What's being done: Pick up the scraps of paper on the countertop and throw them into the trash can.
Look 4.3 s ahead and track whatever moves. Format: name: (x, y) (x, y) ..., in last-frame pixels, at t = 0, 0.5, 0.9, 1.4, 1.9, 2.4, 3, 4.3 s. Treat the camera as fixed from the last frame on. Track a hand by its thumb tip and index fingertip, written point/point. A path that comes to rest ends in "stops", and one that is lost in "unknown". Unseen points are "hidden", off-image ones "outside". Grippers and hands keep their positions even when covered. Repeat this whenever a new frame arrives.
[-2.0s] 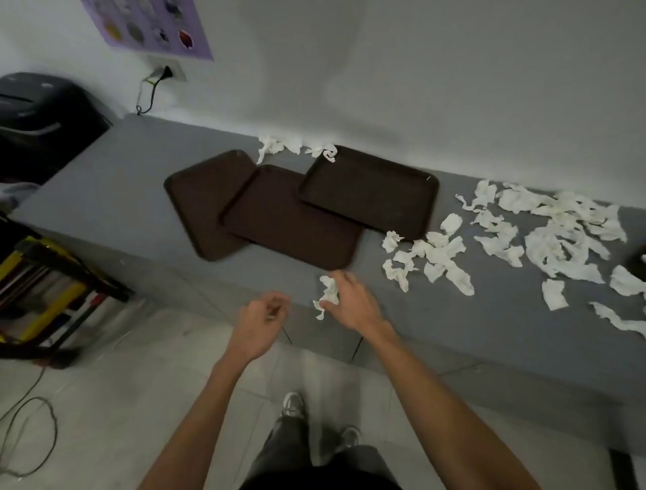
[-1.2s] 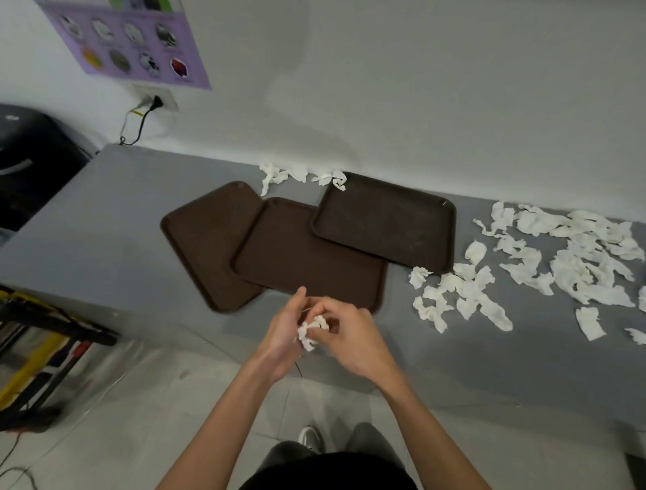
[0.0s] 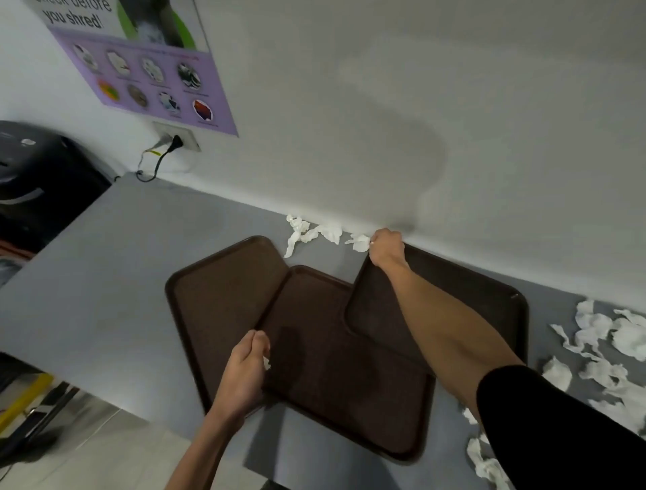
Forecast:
crumpled white paper scrap: (266, 363) (250, 336) (343, 359) outside outside outside outside hidden
curled white paper scrap: (359, 242) (371, 240) (474, 336) outside outside hidden outside hidden
left hand: (264, 333)/(270, 354) (252, 310)/(254, 328) (353, 334)/(351, 353) outside outside unknown
right hand: (376, 247)/(375, 244) (384, 234)/(384, 240) (496, 341)/(504, 341) outside outside unknown

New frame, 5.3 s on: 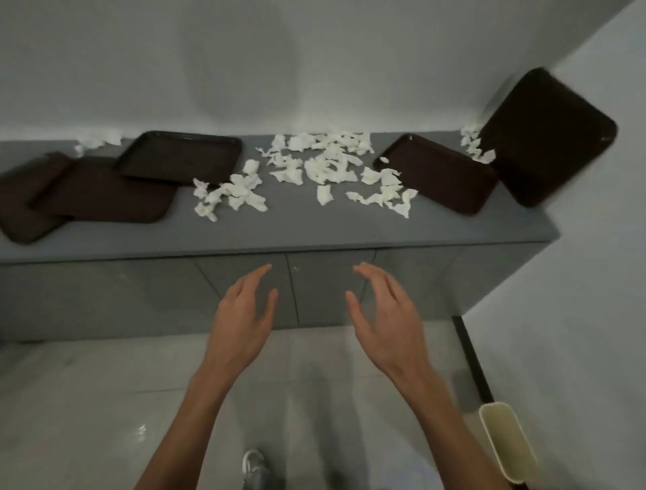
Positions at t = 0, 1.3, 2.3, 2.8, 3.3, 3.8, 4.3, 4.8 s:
twisted white paper scrap: (89, 143) (89, 143) (81, 142) (21, 119) (17, 121) (22, 147) outside (22, 144)
small white paper scrap: (112, 138) (112, 138) (112, 138) (112, 138) (112, 138) (112, 138) (109, 148) (93, 136)
left hand: (274, 292)/(270, 268) (1, 179)/(4, 174) (64, 147)/(72, 145) outside outside outside/(9, 131) outside (2, 132)/(11, 129)
right hand: (352, 293)/(359, 269) (69, 158)/(71, 148) (66, 132)/(68, 130) outside/(4, 99) outside (4, 121)/outside (92, 153)/(96, 144) (77, 125)/(74, 122)

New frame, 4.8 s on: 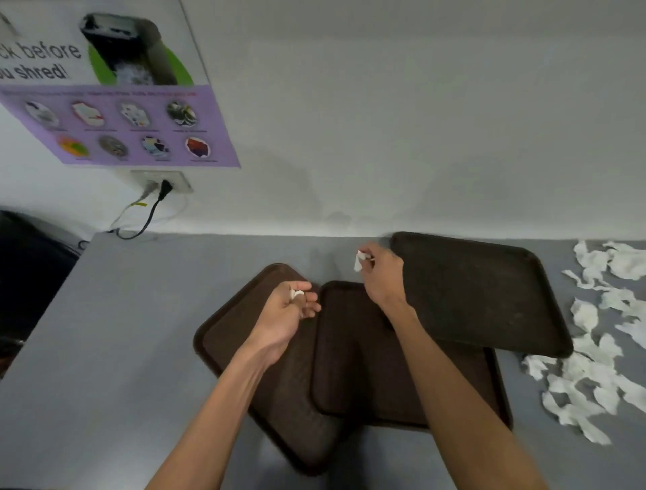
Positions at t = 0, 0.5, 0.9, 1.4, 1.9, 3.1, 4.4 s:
twisted white paper scrap: (296, 294) (528, 383) outside outside outside outside hidden
small white paper scrap: (360, 261) (567, 368) outside outside outside hidden hidden
left hand: (300, 297)/(309, 289) (501, 350)/(508, 358) outside outside outside outside outside
right hand: (366, 261)/(360, 255) (600, 382)/(598, 379) outside outside outside outside unknown

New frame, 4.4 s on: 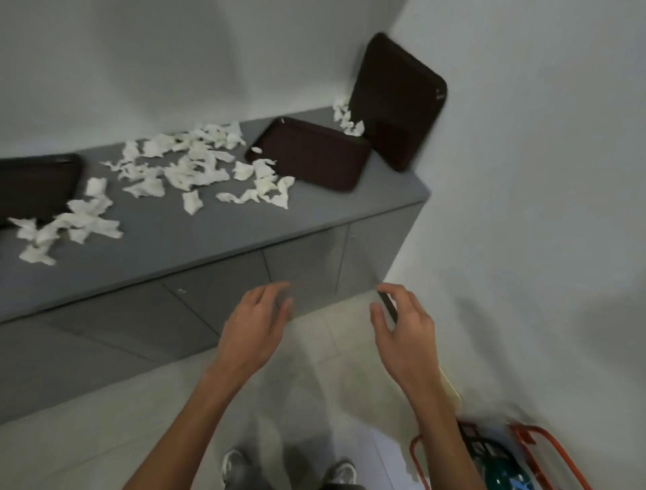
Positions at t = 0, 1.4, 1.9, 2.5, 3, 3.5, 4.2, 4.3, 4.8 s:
crumpled white paper scrap: hidden (32, 246) outside outside hidden hidden (147, 273) (190, 293) (379, 355)
torn white paper scrap: hidden outside outside outside outside (55, 267) (168, 276) (218, 298) (426, 403)
left hand: (288, 300)/(287, 283) (36, 258)/(41, 243) outside outside outside outside (141, 275)/(149, 286) (188, 296)/(192, 309) (389, 363)/(386, 369)
right hand: (377, 305)/(377, 290) (37, 223)/(29, 216) (7, 218)/outside outside outside (50, 271)/(45, 272) (170, 278)/(182, 268) (214, 303)/(229, 291) (423, 410)/(421, 388)

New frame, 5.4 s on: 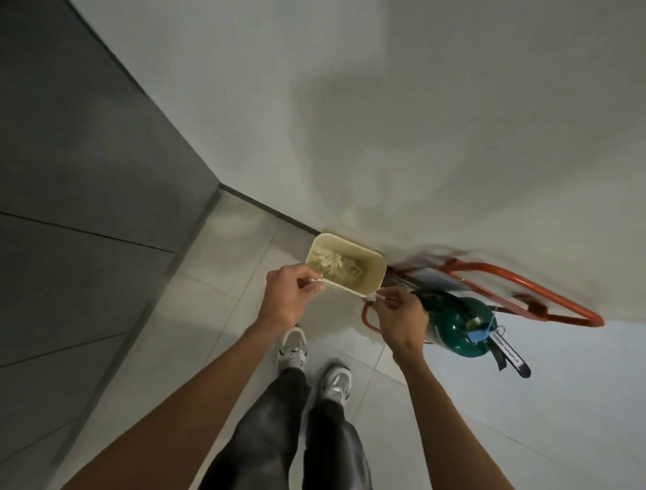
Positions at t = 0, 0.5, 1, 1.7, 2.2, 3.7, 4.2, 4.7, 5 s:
torn white paper scrap: (378, 297) (354, 279) hidden hidden hidden hidden hidden hidden hidden
left hand: (326, 289)/(322, 284) (340, 262)/(338, 264) (327, 256)/(329, 245) unknown
right hand: (377, 300)/(377, 295) (361, 277)/(358, 273) (351, 262)/(352, 250) unknown

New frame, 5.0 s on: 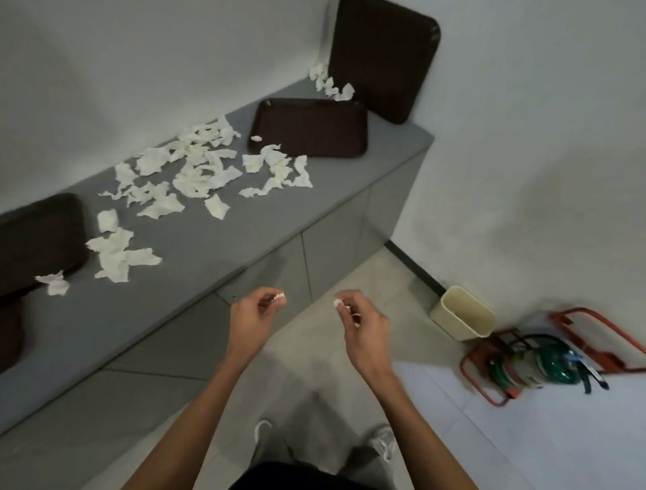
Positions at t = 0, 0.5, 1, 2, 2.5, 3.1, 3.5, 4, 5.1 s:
small white paper wad: (278, 296) (491, 288) (511, 273) hidden hidden hidden hidden hidden hidden
short white paper strip: (338, 303) (550, 310) (539, 299) hidden hidden hidden hidden hidden hidden
wide white paper scrap: (114, 266) (114, 266) (114, 266) (114, 266) (114, 266) (114, 266) (114, 266) (114, 266) (97, 270)
oblong white paper scrap: (143, 258) (143, 258) (143, 258) (143, 258) (143, 258) (143, 258) (143, 258) (143, 258) (169, 245)
left hand: (284, 303)/(283, 300) (464, 292)/(457, 298) (493, 286)/(483, 290) (477, 293)/(475, 288) (465, 252)/(458, 237) (299, 328)/(280, 314) (131, 429)/(128, 415) (100, 324)/(100, 314) (80, 280)/(73, 284)
right hand: (339, 305)/(337, 302) (517, 322)/(514, 313) (525, 315)/(525, 313) (494, 304)/(491, 296) (515, 256)/(513, 244) (404, 265)/(396, 244) (238, 310)/(230, 292) (163, 286)/(156, 274) (167, 241)/(169, 240)

